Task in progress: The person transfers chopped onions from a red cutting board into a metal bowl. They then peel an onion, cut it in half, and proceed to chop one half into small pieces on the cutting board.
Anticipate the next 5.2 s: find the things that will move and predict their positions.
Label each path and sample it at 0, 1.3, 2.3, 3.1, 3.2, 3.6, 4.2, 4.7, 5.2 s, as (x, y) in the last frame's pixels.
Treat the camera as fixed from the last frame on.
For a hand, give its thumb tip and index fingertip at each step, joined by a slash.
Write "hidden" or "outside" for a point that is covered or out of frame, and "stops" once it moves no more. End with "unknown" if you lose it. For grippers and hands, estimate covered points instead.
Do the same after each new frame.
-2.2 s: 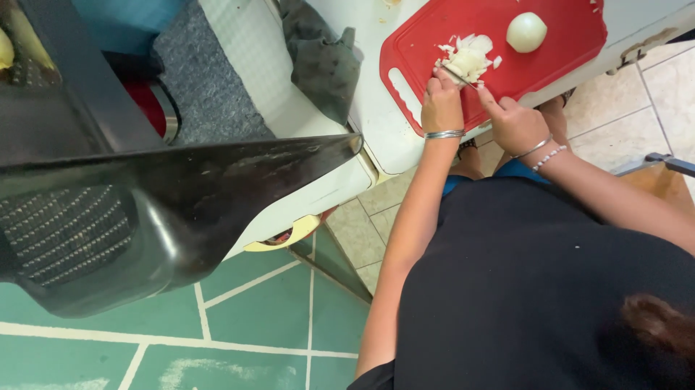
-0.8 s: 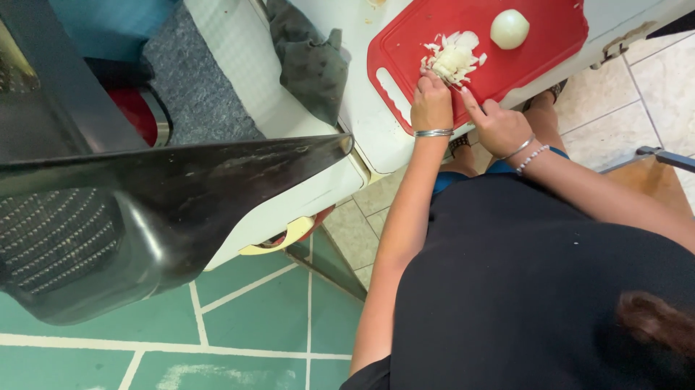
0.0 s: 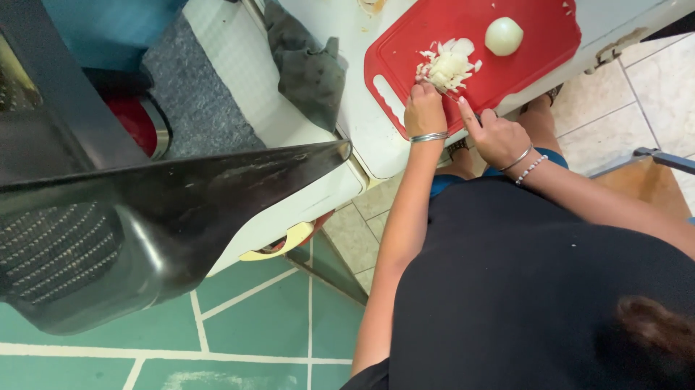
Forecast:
small kitchen knife: (450, 96) (445, 95) (438, 96) (490, 55) (501, 48) (532, 27) (548, 20) (528, 10) (560, 20)
peeled onion half: (504, 36) (504, 36) (504, 36) (504, 36) (504, 36) (504, 36) (513, 6) stops
left hand: (431, 90)/(424, 79) (429, 91)/(422, 82) (420, 91)/(420, 88) (439, 71)/(427, 77) (431, 68)/(423, 66) (465, 58)/(459, 39) (517, 22)/outside (502, 12)/outside (513, 20)/outside
right hand: (482, 122)/(459, 99) (477, 124)/(455, 96) (470, 125)/(445, 96) (519, 90)/(500, 60) (539, 77)/(511, 51) (573, 53)/(541, 25) (587, 50)/(557, 15) (566, 38)/(538, 12) (602, 54)/(570, 18)

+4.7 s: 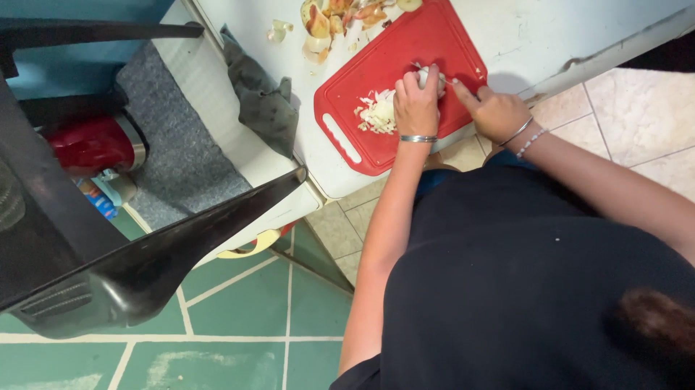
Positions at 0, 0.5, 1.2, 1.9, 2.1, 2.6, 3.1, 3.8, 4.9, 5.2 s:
small kitchen knife: (447, 81) (468, 98) (480, 99) (452, 97) (437, 85) (467, 103) (436, 91) (448, 106) (438, 101) (445, 103)
left hand: (422, 85)/(432, 66) (435, 89)/(417, 62) (422, 85)/(428, 71) (420, 89)/(424, 62) (424, 90)/(425, 69) (438, 96)/(413, 73) (420, 93)/(416, 82) (417, 94)/(415, 87) stops
right hand: (479, 107)/(455, 84) (501, 128)/(475, 98) (509, 136)/(486, 107) (478, 120)/(459, 93) (470, 113)/(448, 90) (498, 137)/(479, 104) (469, 117)/(450, 94) (479, 133)/(459, 108) (468, 125)/(450, 105) (475, 131)/(456, 107)

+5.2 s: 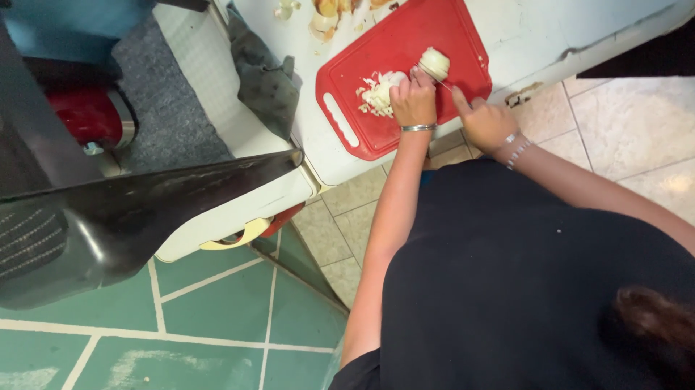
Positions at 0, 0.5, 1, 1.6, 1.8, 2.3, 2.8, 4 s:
small kitchen knife: (445, 86) (447, 93) (439, 89) (464, 99) (476, 107) (474, 78) (445, 61) (454, 80)
left hand: (419, 77)/(417, 68) (426, 79)/(419, 68) (416, 79)/(416, 70) (419, 73)/(416, 69) (414, 61)/(429, 47) (443, 79)/(421, 51) (422, 67)/(416, 53) (429, 69)/(413, 61)
right hand: (472, 115)/(455, 90) (471, 120)/(455, 93) (465, 117)/(449, 91) (484, 137)/(471, 105) (499, 142)/(489, 112) (498, 125)/(488, 88) (471, 96)/(455, 68) (483, 114)/(464, 83)

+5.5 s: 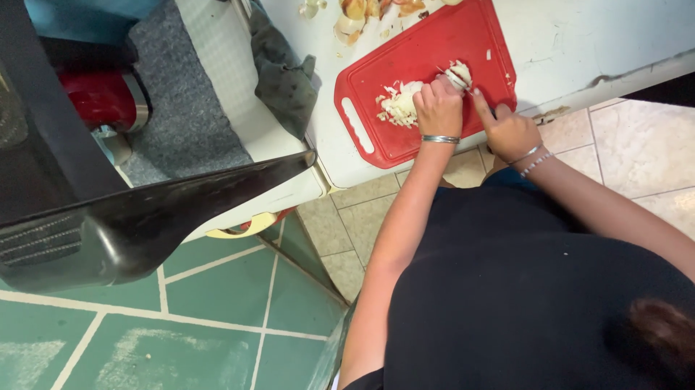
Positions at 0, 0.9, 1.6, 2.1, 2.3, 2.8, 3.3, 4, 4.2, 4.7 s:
small kitchen knife: (465, 87) (460, 87) (461, 96) (465, 90) (463, 100) (468, 98) (458, 103) stops
left hand: (442, 82)/(441, 77) (438, 84)/(439, 85) (435, 87)/(436, 84) (435, 89)/(432, 80) (437, 93)/(437, 89) (435, 95)/(433, 85) (438, 95)/(435, 88) stops
right hand: (498, 119)/(475, 92) (496, 120)/(471, 93) (501, 123)/(472, 98) (495, 130)/(476, 98) (501, 130)/(475, 105) (497, 131)/(477, 104) (495, 126)/(469, 104) (496, 129)/(468, 107) (489, 123)/(464, 104) (491, 131)/(469, 106)

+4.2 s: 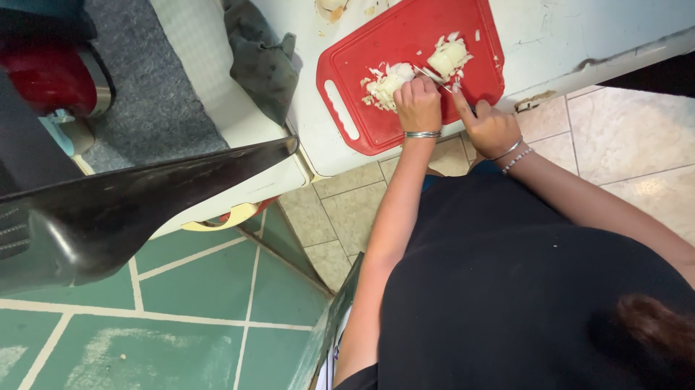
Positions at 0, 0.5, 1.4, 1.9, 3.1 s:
small kitchen knife: (443, 86) (446, 84) (455, 88) (444, 84) (462, 55)
left hand: (423, 82)/(423, 76) (423, 80)/(423, 74) (423, 76)/(421, 69) (428, 78)/(425, 78) outside
right hand: (479, 108)/(453, 88) (480, 117)/(458, 90) (489, 125)/(468, 95) (480, 111)/(455, 88) (504, 68)/(472, 49)

